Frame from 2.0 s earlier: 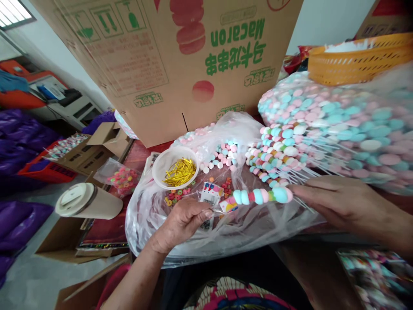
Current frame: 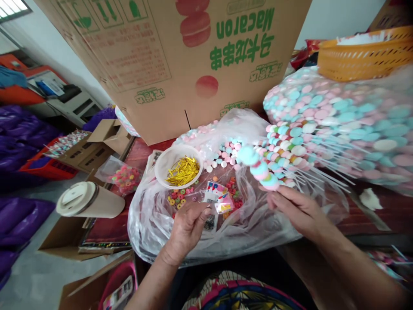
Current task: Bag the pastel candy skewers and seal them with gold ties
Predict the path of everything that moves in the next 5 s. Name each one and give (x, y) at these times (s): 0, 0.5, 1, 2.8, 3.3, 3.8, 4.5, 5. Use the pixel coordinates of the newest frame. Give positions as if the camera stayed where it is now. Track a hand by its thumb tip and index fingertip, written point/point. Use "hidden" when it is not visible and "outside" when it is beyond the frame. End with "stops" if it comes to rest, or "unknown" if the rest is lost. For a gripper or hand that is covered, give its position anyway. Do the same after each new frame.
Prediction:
pastel candy skewer: (259, 170) (256, 204) (268, 193) (255, 222) (245, 225) (242, 221) (228, 216) (225, 231)
clear printed candy bag: (219, 207) (222, 205) (225, 205) (247, 225) (232, 230) (237, 221) (225, 217) (222, 231)
left hand: (207, 212)/(212, 209) (208, 209)/(213, 207) (211, 211)/(215, 207) (273, 251)/(252, 194) (245, 262)/(232, 246) (239, 230)/(230, 217) (237, 239)/(231, 207) (224, 271)/(219, 247)
right hand: (271, 196)/(273, 210) (304, 209)/(281, 202) (312, 203)/(292, 192) (279, 217)/(271, 224) (280, 206)/(261, 202) (278, 217)/(260, 223) (252, 202)/(255, 213) (272, 204)/(271, 215)

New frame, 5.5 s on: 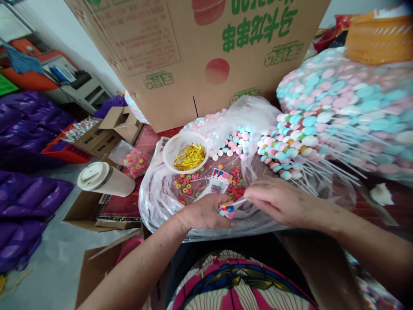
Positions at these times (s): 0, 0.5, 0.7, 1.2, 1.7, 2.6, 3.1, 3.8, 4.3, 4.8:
pastel candy skewer: (226, 209) (221, 209) (222, 208) (214, 207) (215, 220) (214, 214) (210, 200) (177, 202) (157, 203) (160, 206)
clear printed candy bag: (225, 210) (221, 210) (222, 209) (214, 207) (215, 218) (214, 213) (210, 201) (177, 202) (157, 202) (160, 204)
left hand: (238, 229)/(235, 218) (230, 200)/(231, 205) (233, 198)/(232, 200) (225, 184)/(220, 190) (221, 196)/(220, 197) (222, 195)/(220, 186) (218, 197)/(219, 208) (191, 209)/(198, 207) (159, 190)/(164, 192) (162, 188)/(166, 191)
right hand: (251, 197)/(253, 207) (247, 186)/(254, 196) (244, 189)/(252, 199) (230, 193)/(233, 194) (224, 193)/(226, 202) (219, 192)/(222, 201) (223, 172)/(224, 175) (196, 200)/(201, 207) (184, 147)/(186, 153) unknown

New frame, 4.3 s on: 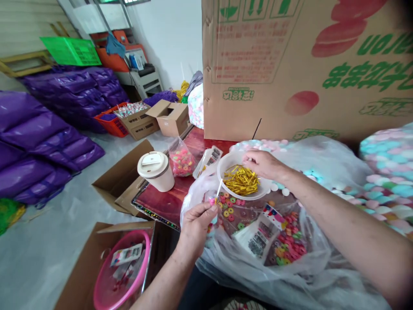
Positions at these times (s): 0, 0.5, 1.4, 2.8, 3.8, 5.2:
pastel candy skewer: (212, 220) (217, 226) (253, 232) (295, 284) (321, 264) (305, 218)
clear printed candy bag: (212, 219) (217, 224) (253, 230) (295, 279) (321, 264) (303, 222)
gold twist tie: hidden hidden (255, 204) (302, 247) (331, 264) hidden
left hand: (221, 207)/(218, 209) (226, 207)/(223, 209) (267, 207)/(262, 206) (319, 252)/(288, 221) (294, 206)/(341, 287) (308, 255)/(298, 247)

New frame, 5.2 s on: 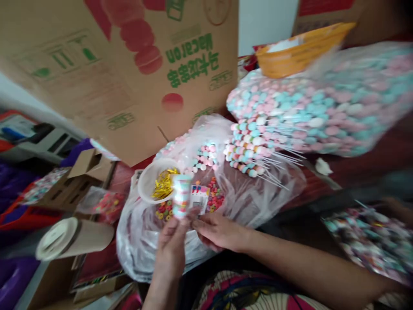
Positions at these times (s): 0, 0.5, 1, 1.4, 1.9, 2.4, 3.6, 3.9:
pastel candy skewer: (182, 195) outside hidden hidden hidden hidden hidden hidden
clear printed candy bag: (182, 199) outside hidden hidden hidden hidden hidden hidden
right hand: (192, 226)/(206, 235) outside (325, 195)/(315, 187) (220, 186)/(215, 183) (211, 188)/(206, 177) (206, 193)/(202, 195) (273, 129)/(270, 134) (254, 163)/(245, 164)

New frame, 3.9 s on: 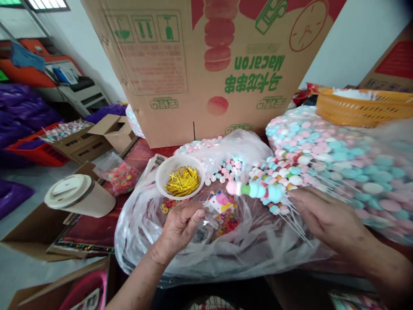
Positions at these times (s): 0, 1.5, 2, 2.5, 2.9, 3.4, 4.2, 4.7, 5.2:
pastel candy skewer: (256, 190) hidden (240, 234) (236, 233) (232, 232) (233, 241) (218, 253) (208, 261) (208, 236)
clear printed candy bag: (214, 208) (229, 223) (232, 234) (234, 236) (226, 233) (230, 242) (219, 251) (211, 257) (209, 233)
left hand: (203, 213)/(209, 212) (235, 241)/(225, 219) (250, 262)/(241, 247) (247, 255)/(245, 227) (217, 246)/(215, 231) (236, 279)/(225, 262) (240, 249)/(243, 239) (224, 238)/(221, 255) (205, 224)/(205, 234)

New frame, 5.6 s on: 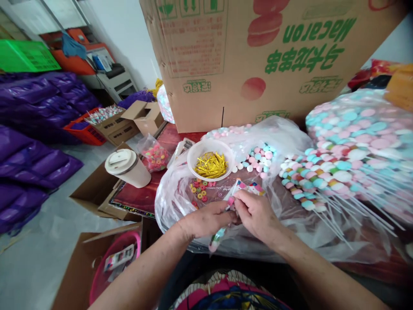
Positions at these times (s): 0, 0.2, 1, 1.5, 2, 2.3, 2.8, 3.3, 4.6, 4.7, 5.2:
pastel candy skewer: (219, 232) (212, 234) (175, 224) (189, 213) (211, 217) (215, 226) (217, 227) (226, 220) (244, 193) (241, 188) outside
clear printed candy bag: (220, 231) (213, 232) (176, 222) (189, 212) (211, 215) (215, 224) (218, 225) (226, 218) (243, 197) (241, 193) outside
gold twist tie: hidden hidden hidden (215, 159) (212, 193) (208, 197) (216, 200) (229, 198) hidden hidden hidden
left hand: (236, 218)/(235, 223) (229, 218)/(226, 227) (182, 200)/(184, 205) (193, 192)/(194, 195) (214, 196)/(218, 196) (219, 200)/(222, 211) (224, 208)/(226, 208) (232, 194)/(225, 192) (239, 216)/(245, 221) (238, 214)/(242, 222) unknown
right hand: (238, 200)/(238, 208) (235, 209)/(218, 205) (207, 167)/(208, 169) (218, 162)/(216, 167) (219, 196)/(211, 177) (222, 199)/(213, 179) (224, 209)/(218, 214) (234, 201)/(231, 208) (239, 225)/(247, 236) (244, 222)/(248, 236) outside/(401, 285)

